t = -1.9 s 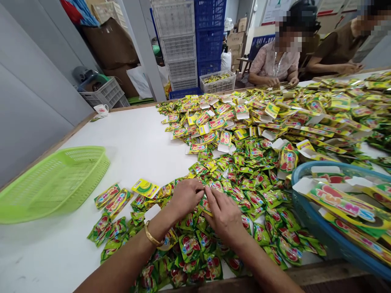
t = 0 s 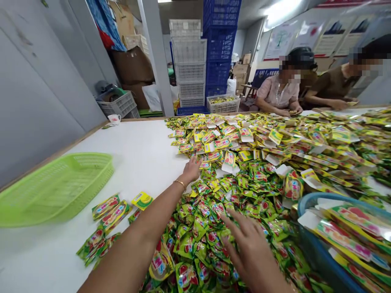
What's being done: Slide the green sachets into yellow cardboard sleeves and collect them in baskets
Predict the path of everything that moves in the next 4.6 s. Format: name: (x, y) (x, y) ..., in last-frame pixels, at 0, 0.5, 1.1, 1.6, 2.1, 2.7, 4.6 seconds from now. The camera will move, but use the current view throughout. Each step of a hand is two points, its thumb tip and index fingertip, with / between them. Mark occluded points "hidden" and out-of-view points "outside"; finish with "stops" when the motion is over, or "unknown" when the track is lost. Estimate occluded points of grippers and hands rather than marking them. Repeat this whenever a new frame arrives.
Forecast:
yellow cardboard sleeve: (202, 164) (223, 195) (231, 240) (236, 244) (222, 223) (220, 221) (213, 229)
green sachet: hidden hidden hidden (194, 187) (213, 207) (208, 201) hidden
left hand: (198, 175)/(203, 160) (214, 196)/(220, 188) (195, 178)/(196, 179) (187, 192)/(191, 185) (219, 216)/(220, 201) (215, 204)/(214, 207) (222, 223)/(222, 230)
right hand: (226, 234)/(222, 215) (225, 215)/(230, 191) (228, 246)/(224, 217) (234, 250)/(233, 223) (214, 221)/(217, 203) (215, 223)/(221, 201) (206, 229)/(212, 209)

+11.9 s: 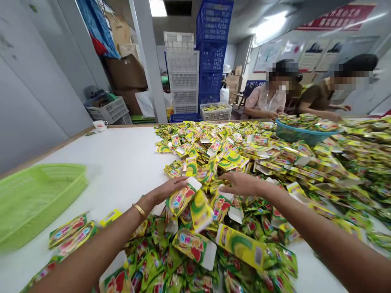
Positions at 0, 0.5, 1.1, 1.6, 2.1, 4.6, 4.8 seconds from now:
bunch of yellow cardboard sleeves: (205, 208) (201, 224) (214, 198) (204, 230) (182, 271) stops
left hand: (189, 183)/(193, 183) (174, 174)/(178, 173) (211, 151)/(210, 156) (207, 207)/(208, 207) (174, 221)/(179, 217) outside/(286, 287) (208, 247)/(209, 227)
right hand: (218, 189)/(218, 181) (254, 214)/(251, 206) (263, 211)/(264, 201) (264, 210)/(264, 203) outside unknown

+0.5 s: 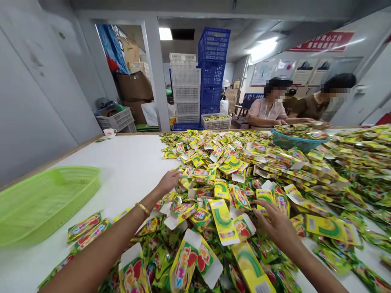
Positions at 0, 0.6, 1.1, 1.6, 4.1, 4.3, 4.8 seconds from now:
bunch of yellow cardboard sleeves: (208, 220) (218, 200) (211, 227) (193, 258) stops
left hand: (183, 174)/(186, 174) (214, 156)/(213, 161) (213, 204)/(214, 205) (187, 212)/(190, 210) (290, 290)/(284, 266) (215, 239)/(216, 222) (189, 209)/(197, 196)
right hand: (255, 210)/(253, 204) (264, 210)/(264, 201) (265, 208)/(264, 202) outside unknown

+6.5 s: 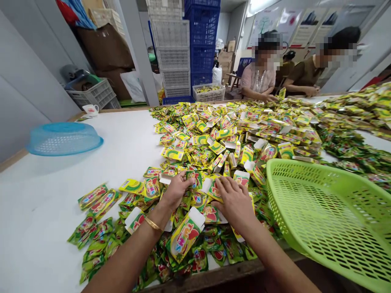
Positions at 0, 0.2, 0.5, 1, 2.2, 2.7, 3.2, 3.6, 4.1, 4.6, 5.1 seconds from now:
yellow cardboard sleeve: (213, 189) (214, 187) (213, 193) (211, 195) (212, 200) (210, 200) (204, 203) (205, 205) (207, 206) stops
green sachet: (192, 178) (191, 176) (200, 175) (201, 182) hidden hidden hidden hidden hidden hidden hidden
left hand: (199, 179)/(193, 174) (196, 174)/(189, 169) (202, 176)/(197, 168) (205, 184)/(209, 175) (208, 192)/(213, 196) (207, 185)/(207, 195) (203, 191)/(201, 202) (202, 193)/(205, 200) (203, 198)/(207, 193) (207, 198)/(201, 192) (205, 203)/(194, 212)
right hand: (215, 195)/(216, 179) (215, 193)/(213, 176) (209, 196)/(213, 176) (208, 200)/(211, 179) (206, 204)/(214, 180) (205, 206)/(208, 183) (202, 210)/(202, 188) (200, 210)/(203, 188) (203, 210)/(206, 188) (205, 213)/(209, 188) (206, 215)/(209, 192)

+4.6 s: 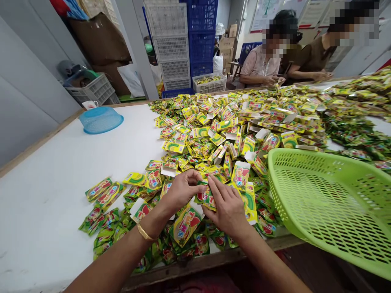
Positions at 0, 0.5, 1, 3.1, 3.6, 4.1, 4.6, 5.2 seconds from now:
yellow cardboard sleeve: (208, 197) (209, 197) (213, 197) (308, 187) (309, 193) stops
yellow cardboard sleeve: hidden hidden hidden (213, 182) (210, 184) (228, 185) (220, 197) (208, 196)
green sachet: hidden hidden hidden hidden (190, 170) (191, 180) (195, 182) (199, 179)
left hand: (207, 188)/(202, 183) (205, 193)/(194, 202) (212, 191)/(203, 199) (186, 192)/(197, 183) (189, 164)/(187, 171) (190, 174)/(191, 178) (196, 186)/(193, 176) (205, 177)/(203, 174)
right hand: (205, 202)/(209, 178) (206, 204)/(209, 182) (209, 201)/(214, 180) (256, 183)/(259, 164) (212, 177)/(210, 177) (231, 185)/(227, 173) (215, 202)/(218, 183) (205, 200)/(211, 176)

